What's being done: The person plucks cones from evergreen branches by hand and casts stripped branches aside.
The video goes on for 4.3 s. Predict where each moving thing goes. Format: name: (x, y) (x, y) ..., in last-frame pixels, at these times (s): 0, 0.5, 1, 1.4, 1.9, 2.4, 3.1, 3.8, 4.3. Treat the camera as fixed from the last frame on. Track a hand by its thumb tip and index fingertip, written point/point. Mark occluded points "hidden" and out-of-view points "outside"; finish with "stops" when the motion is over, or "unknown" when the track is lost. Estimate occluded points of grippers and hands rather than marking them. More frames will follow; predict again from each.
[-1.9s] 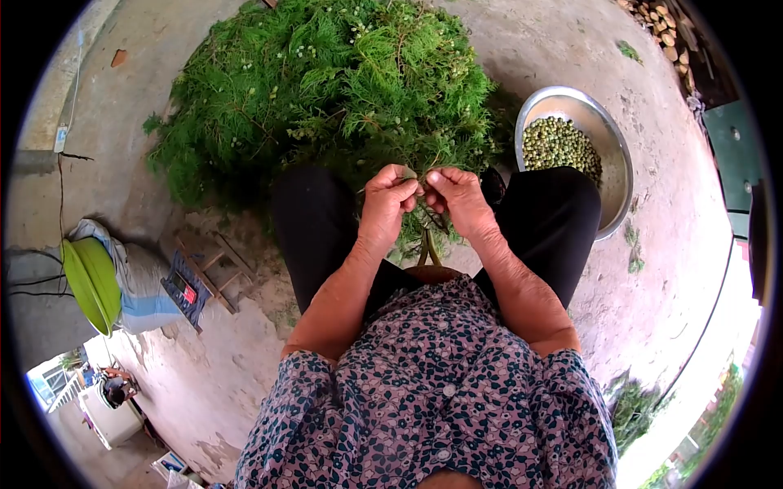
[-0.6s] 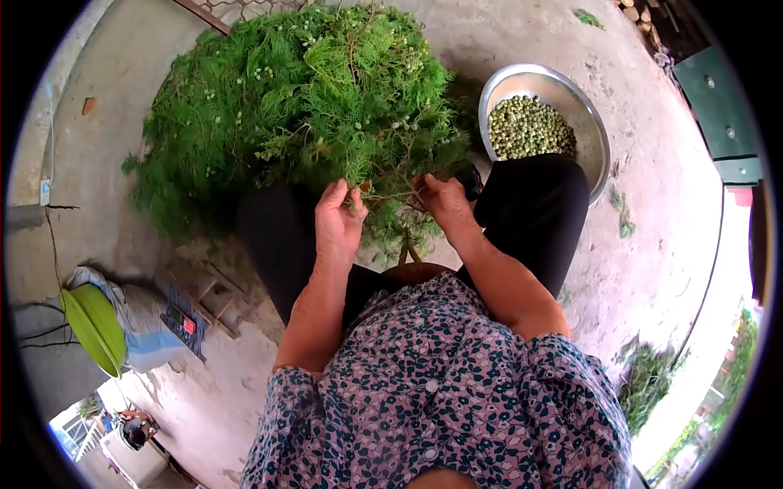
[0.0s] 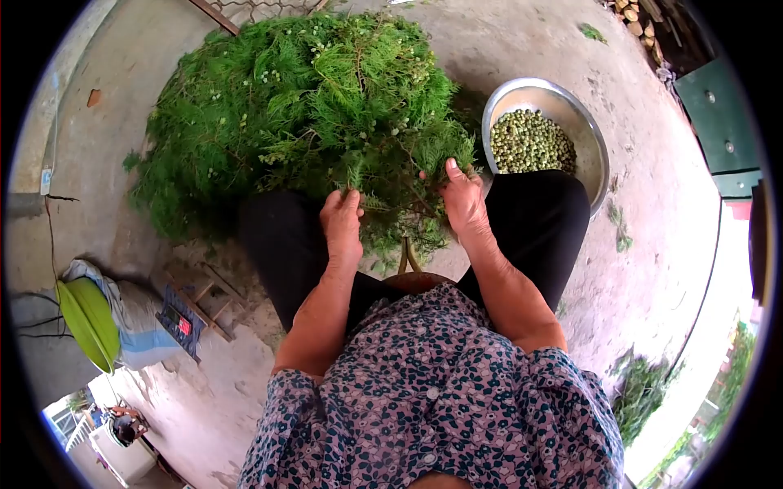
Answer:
evergreen branch with cones: (404, 177) (408, 184) (404, 190) (398, 189) (397, 193) (399, 195) (403, 194) (400, 187) (430, 226)
left hand: (354, 191)/(353, 191) (400, 191)/(398, 175) (397, 199)/(397, 194) (374, 178)/(379, 178) (384, 184)/(387, 185) (393, 194)/(394, 198) (382, 186)/(385, 191) (388, 197)/(388, 194) (454, 96)/(466, 100)
right hand: (452, 159)/(442, 158) (416, 186)/(416, 176) (412, 202)/(408, 189) (405, 197)/(400, 192) (399, 205)/(393, 206) (401, 202)/(401, 203) (405, 199)/(402, 200) (407, 200)/(406, 205) (435, 176)/(429, 185)

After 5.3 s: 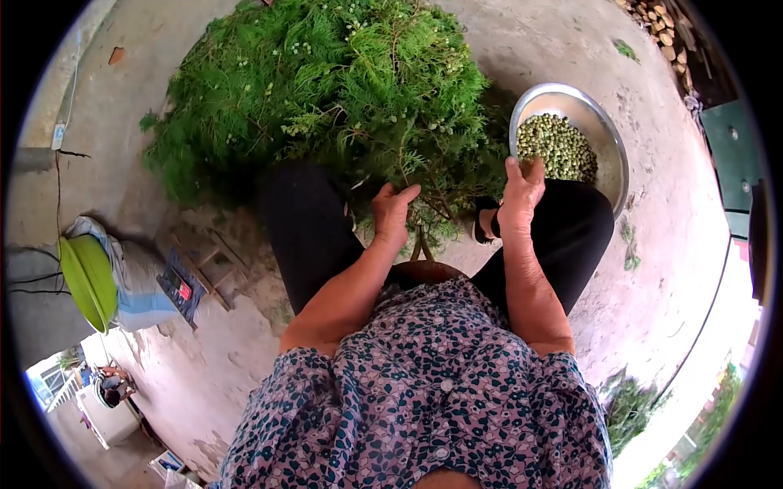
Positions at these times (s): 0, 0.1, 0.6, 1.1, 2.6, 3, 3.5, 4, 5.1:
evergreen branch with cones: (422, 171) (422, 170) (405, 162) (422, 162) (417, 171) (425, 168) (424, 171) (415, 168) (416, 165)
left hand: (415, 189)/(410, 186) (419, 188)/(414, 183) (430, 199)/(425, 187) (415, 186)/(409, 173) (373, 172)/(377, 174) (401, 196)/(402, 208) (413, 197)/(412, 199) (403, 180)/(406, 192) (416, 190)/(411, 194)
right hand: (513, 159)/(517, 157) (502, 157)/(509, 147) (430, 175)/(433, 163) (433, 176)/(436, 173) (469, 152)/(454, 161) (477, 152)/(459, 157) (484, 151)/(469, 155) (455, 163)/(455, 150) (445, 172)/(445, 163)

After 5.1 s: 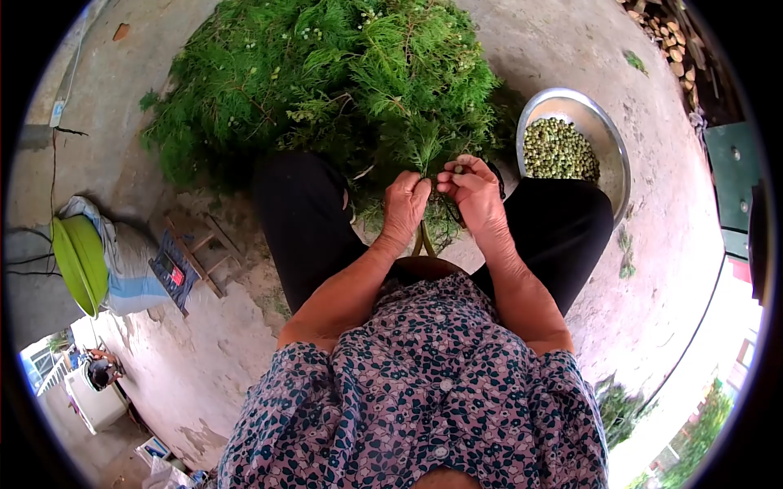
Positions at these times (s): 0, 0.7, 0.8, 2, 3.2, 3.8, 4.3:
left hand: (424, 185)/(418, 188) (438, 193)/(437, 178) (429, 187)/(428, 174) (415, 172)/(416, 168) (421, 180)/(429, 169) (422, 192)/(433, 180) (433, 200)/(436, 183)
right hand: (456, 168)/(456, 159) (440, 187)/(440, 180) (441, 186)/(440, 181) (451, 174)/(447, 186) (451, 162)/(452, 154) (453, 167)/(449, 173) (441, 178)/(432, 166)

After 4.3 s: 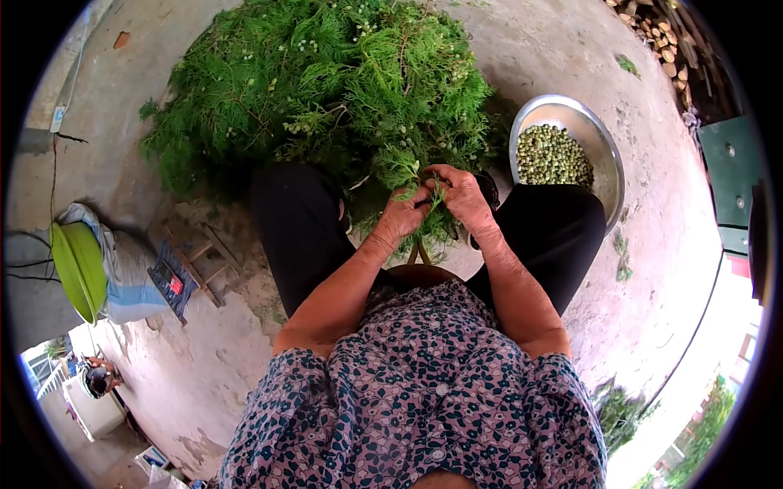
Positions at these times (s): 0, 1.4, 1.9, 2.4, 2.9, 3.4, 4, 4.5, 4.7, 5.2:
evergreen branch with cones: (416, 165) (419, 165) (419, 166) (419, 167) (418, 167) (416, 166) (413, 164) (415, 178) (418, 177) (431, 172)
left hand: (427, 208)/(430, 192) (428, 186)/(417, 199) (417, 182)/(420, 187) (422, 188)/(421, 191) (428, 195)/(422, 203) (400, 171)/(406, 175) (404, 173)/(412, 176) (418, 196)/(418, 194) (415, 190)/(416, 187) (447, 235)/(443, 230)
right hand: (434, 187)/(425, 175) (430, 178)/(427, 179) (458, 163)/(455, 167) (431, 188)/(428, 179) (432, 187)/(429, 176) (437, 186)/(432, 188) (422, 200)/(427, 190) (554, 165)/(540, 159) (470, 196)/(470, 187) (437, 200)/(439, 203)

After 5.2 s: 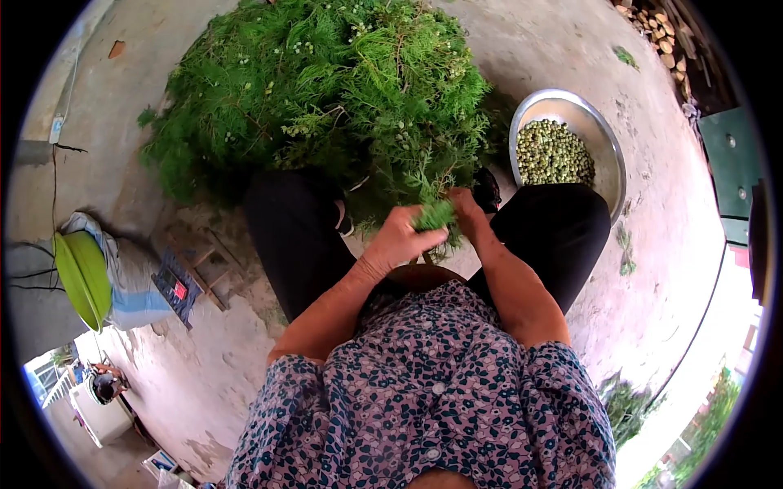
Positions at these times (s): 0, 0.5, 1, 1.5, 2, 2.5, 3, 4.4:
evergreen branch with cones: (428, 171) (430, 163) (437, 140) (419, 128) (412, 134) (428, 132) (423, 149) (433, 152)
left hand: (444, 235)/(441, 230) (461, 263)/(477, 245) (441, 196)/(433, 173) (375, 156)/(380, 150) (343, 164)/(330, 152) (340, 162)/(340, 156) (372, 152)/(385, 147) (331, 147)/(349, 145)
right hand: (436, 199)/(438, 202) (459, 163)/(457, 175) (476, 157)/(462, 155) (452, 165)/(455, 173) (468, 169)/(471, 173) (486, 158)/(483, 161) (465, 168)/(466, 168) (487, 165)/(488, 160)

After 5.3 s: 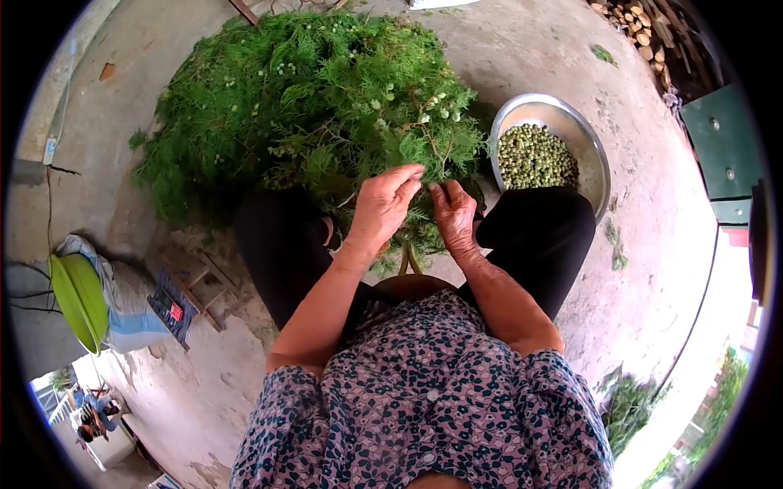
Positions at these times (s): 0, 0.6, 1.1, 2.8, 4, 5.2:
evergreen branch with cones: (410, 147) (392, 150) (417, 165) (415, 178) (413, 183) (445, 179)
left hand: (411, 180)/(413, 169) (396, 165)/(395, 158) (418, 196)/(415, 179) (409, 187)/(404, 178) (408, 192)/(406, 185) (434, 106)/(440, 107)
right hand: (434, 187)/(441, 191) (410, 205)/(416, 194) (417, 181)/(420, 173) (422, 197)/(416, 184) (405, 202)/(404, 194) (456, 174)/(458, 164)

